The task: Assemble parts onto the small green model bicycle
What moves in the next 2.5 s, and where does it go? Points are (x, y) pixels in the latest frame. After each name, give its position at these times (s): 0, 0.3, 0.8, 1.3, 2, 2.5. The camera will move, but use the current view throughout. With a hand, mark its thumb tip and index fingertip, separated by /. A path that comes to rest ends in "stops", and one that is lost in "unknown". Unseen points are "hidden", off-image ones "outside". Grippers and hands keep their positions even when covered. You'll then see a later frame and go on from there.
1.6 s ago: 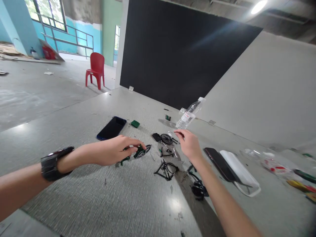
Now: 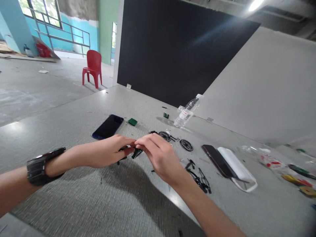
left hand: (136, 149)/(128, 156) (135, 150)/(127, 156) (135, 151)/(128, 156) (137, 152)/(130, 158) (135, 151)/(132, 156) (133, 151)/(137, 152)
right hand: (140, 147)/(134, 146) (141, 145)/(135, 145) (139, 143)/(136, 144) (138, 147)/(135, 149) (138, 148)/(134, 146) (136, 153)/(131, 145)

